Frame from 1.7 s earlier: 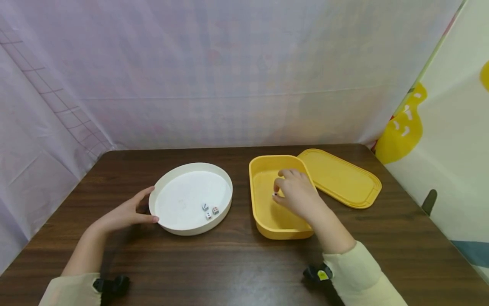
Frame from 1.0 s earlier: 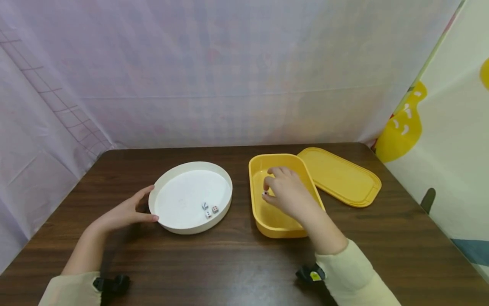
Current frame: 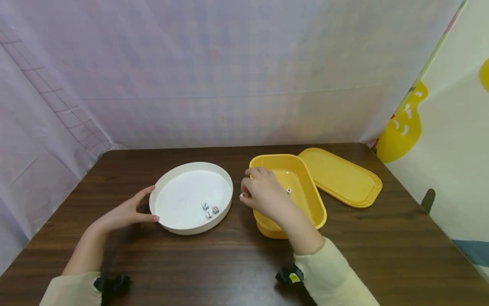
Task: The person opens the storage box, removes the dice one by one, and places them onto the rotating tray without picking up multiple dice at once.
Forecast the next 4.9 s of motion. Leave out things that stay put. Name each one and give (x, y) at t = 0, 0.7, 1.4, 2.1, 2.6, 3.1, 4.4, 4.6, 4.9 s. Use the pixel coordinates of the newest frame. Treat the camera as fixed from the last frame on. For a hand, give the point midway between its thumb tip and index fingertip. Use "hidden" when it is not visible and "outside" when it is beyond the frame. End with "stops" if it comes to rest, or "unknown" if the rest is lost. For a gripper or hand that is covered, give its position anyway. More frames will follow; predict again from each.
small white die: (243, 196) (230, 196) (220, 196) (214, 198) stops
right hand: (250, 195) (237, 196) (228, 196) (221, 198) (222, 199) (221, 197) (223, 196) (224, 196) (228, 195)

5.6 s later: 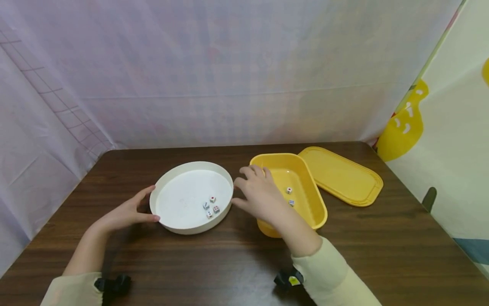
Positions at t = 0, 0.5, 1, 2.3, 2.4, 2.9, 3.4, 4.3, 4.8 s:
right hand: (241, 194) (248, 195) (259, 194) (279, 197) (280, 197) (286, 198) (291, 201) stops

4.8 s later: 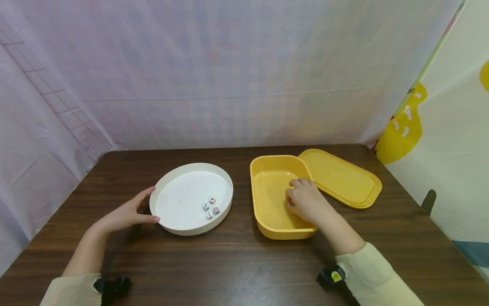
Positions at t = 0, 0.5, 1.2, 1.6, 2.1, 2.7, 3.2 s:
small white die: (290, 203) (287, 203) (282, 202) (278, 201) (267, 202) (257, 199) (249, 196)
right hand: (294, 202) (292, 202) (287, 202) (282, 201) (272, 201) (262, 198) (254, 196)

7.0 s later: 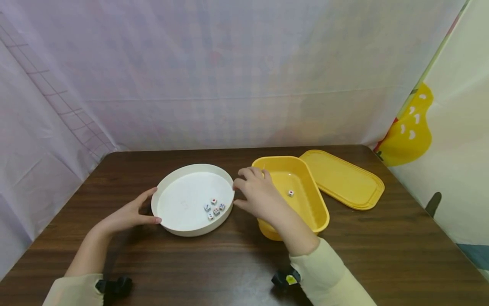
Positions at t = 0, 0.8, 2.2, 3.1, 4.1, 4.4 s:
right hand: (242, 196) (258, 199) (279, 192) (287, 192) (294, 193) (295, 193)

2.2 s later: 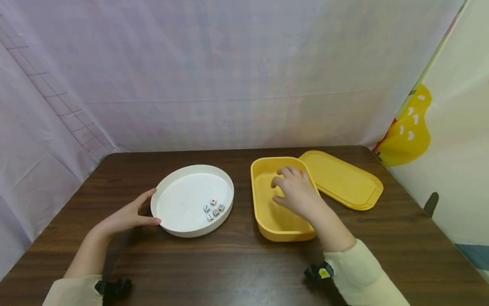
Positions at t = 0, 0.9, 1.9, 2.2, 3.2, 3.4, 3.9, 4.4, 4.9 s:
small white die: hidden hidden (291, 195) (291, 195) (289, 198) (288, 197) (285, 196) (282, 194) (279, 193)
right hand: (279, 192) (286, 193) (294, 194) (295, 194) (295, 198) (294, 197) (291, 195) (287, 195) (284, 193)

